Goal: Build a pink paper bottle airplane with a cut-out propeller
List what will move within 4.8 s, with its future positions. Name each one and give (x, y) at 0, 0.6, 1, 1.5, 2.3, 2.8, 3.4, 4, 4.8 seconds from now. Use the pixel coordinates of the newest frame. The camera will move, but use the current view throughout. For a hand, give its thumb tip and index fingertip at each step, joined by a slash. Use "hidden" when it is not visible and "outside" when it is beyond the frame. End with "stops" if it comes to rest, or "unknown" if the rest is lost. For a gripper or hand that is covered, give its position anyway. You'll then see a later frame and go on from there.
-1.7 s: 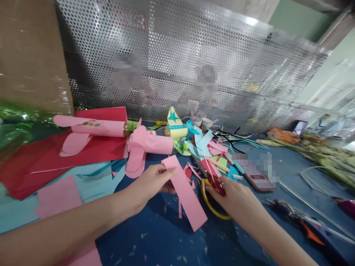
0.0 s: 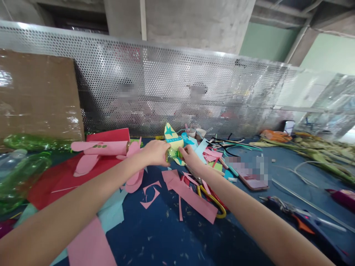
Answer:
pink paper strip: (194, 198) (194, 198) (194, 198) (194, 198) (194, 198) (194, 198) (194, 198) (203, 190) (198, 128)
pink bottle airplane with green neck: (141, 157) (137, 158) (130, 155) (123, 123) (129, 117) (124, 125) (146, 164) (144, 168) (178, 169)
lime green bottle cap: hidden (177, 154) (178, 147) (179, 177) (181, 176) (183, 175) (187, 159) (187, 160) hidden
left hand: (169, 165)/(168, 155) (164, 166)/(164, 155) (156, 159)/(154, 149) (149, 126)/(145, 119) (151, 131)/(151, 127) (146, 130)/(148, 123) (166, 179)/(170, 163) (168, 184)/(171, 163) (193, 159)/(190, 137)

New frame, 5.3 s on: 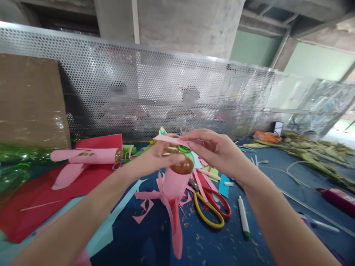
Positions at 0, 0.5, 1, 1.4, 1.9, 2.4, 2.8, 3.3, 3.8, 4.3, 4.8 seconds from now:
pink paper strip: (182, 142) (184, 142) (186, 144) (188, 145) (189, 145) (187, 150) (182, 149) (179, 148) (177, 147) (180, 148) (182, 139)
pink bottle airplane with green neck: (175, 182) (174, 184) (174, 184) (174, 184) (174, 184) (174, 184) (174, 184) (174, 184) (174, 184) (174, 184) (172, 189)
left hand: (182, 154)/(183, 141) (178, 148)/(181, 143) (177, 146)/(181, 143) (178, 146)/(183, 141) (176, 146)/(185, 145) (179, 144)/(179, 142) (175, 143)/(177, 144) (175, 144)/(175, 141) (176, 147)/(176, 146) (171, 145)/(176, 143) (184, 177)/(164, 144)
right hand: (188, 144)/(178, 142) (186, 143)/(187, 141) (188, 144)/(184, 141) (189, 143)/(187, 142) (190, 144)/(186, 142) (186, 140)/(181, 141) (183, 143)/(181, 143) (181, 143)/(184, 142) (182, 146)/(184, 147) (186, 141)/(184, 140) (190, 147)/(188, 145)

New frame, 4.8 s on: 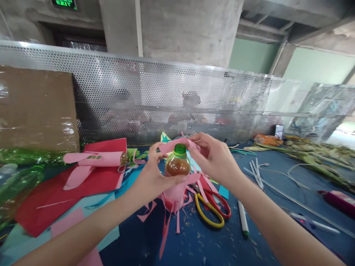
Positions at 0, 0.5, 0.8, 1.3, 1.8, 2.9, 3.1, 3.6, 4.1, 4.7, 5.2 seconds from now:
pink paper strip: (183, 142) (198, 175) (190, 217) (193, 227) (190, 222) (190, 218) stops
pink bottle airplane with green neck: (175, 186) (141, 154) (143, 167) (151, 175) stops
white marker with green end: (243, 218) (243, 218) (243, 218) (243, 218) (243, 218) (213, 206) (208, 211) (208, 210) (207, 211) stops
left hand: (185, 176)/(167, 147) (162, 159)/(163, 132) (159, 174)/(167, 157) (178, 200)/(184, 192) outside/(202, 250) outside/(205, 255) (193, 262)/(204, 250) (193, 259)/(208, 246) (188, 259)/(199, 241) (190, 260)/(209, 245) (192, 262)/(206, 249)
right hand: (190, 149)/(188, 147) (199, 178)/(202, 182) (195, 220)/(194, 209) (225, 182)/(225, 185) (226, 179)/(225, 181) (198, 204)/(203, 206) (196, 207)/(204, 210) (197, 206)/(205, 211) (195, 208)/(203, 212) (191, 212)/(201, 215) (191, 213)/(202, 217)

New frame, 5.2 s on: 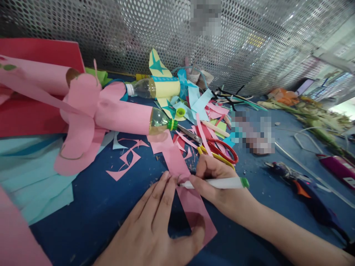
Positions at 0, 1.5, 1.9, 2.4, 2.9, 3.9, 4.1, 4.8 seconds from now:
pink paper strip: (185, 185) (185, 185) (192, 200) (198, 214) stops
white marker with green end: (215, 183) (217, 179) (225, 171) (221, 179) (220, 181) (215, 178) (216, 177) (213, 174)
left hand: (179, 225)/(202, 217) (179, 224)/(203, 218) (182, 233)/(206, 223) (183, 237)/(198, 224) (185, 243)/(197, 229) (182, 239)/(197, 226) (181, 237)/(197, 225) (184, 241)/(199, 223)
right hand: (186, 177)/(204, 183) (191, 170)/(205, 176) (200, 158)/(206, 164) (194, 175)/(213, 178) (195, 181)/(211, 182) (187, 173)/(203, 177) (187, 171)/(202, 176) (187, 165)/(200, 168)

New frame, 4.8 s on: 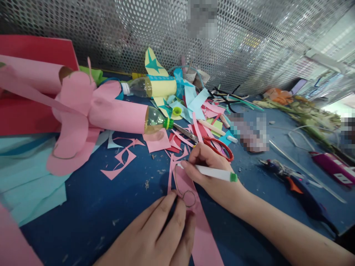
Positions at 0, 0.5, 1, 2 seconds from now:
white marker with green end: (207, 171) (217, 164) (211, 166) (221, 171)
right hand: (182, 163)/(195, 167) (192, 154)/(205, 162) (187, 158)/(200, 164) (199, 165)/(212, 169)

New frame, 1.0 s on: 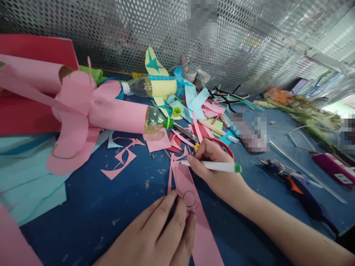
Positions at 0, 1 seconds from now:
white marker with green end: (211, 166) (221, 171)
right hand: (188, 158)/(200, 163) (200, 165)/(212, 169)

